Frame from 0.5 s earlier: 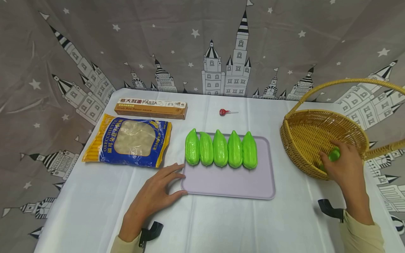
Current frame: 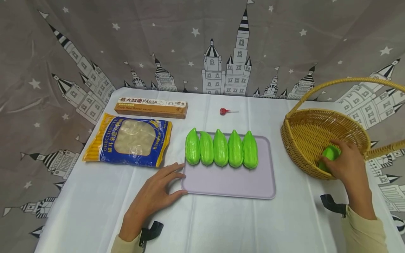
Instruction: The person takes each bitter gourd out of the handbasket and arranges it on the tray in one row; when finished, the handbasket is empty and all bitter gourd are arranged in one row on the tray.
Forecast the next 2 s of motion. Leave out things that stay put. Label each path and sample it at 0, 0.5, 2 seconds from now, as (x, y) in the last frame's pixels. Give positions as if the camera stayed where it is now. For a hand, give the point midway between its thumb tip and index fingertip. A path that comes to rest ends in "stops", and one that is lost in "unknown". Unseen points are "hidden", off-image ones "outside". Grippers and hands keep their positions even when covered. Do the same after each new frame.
green bitter gourd: (329, 157) (326, 155) (288, 148)
right hand: (318, 149) (315, 150) (281, 141)

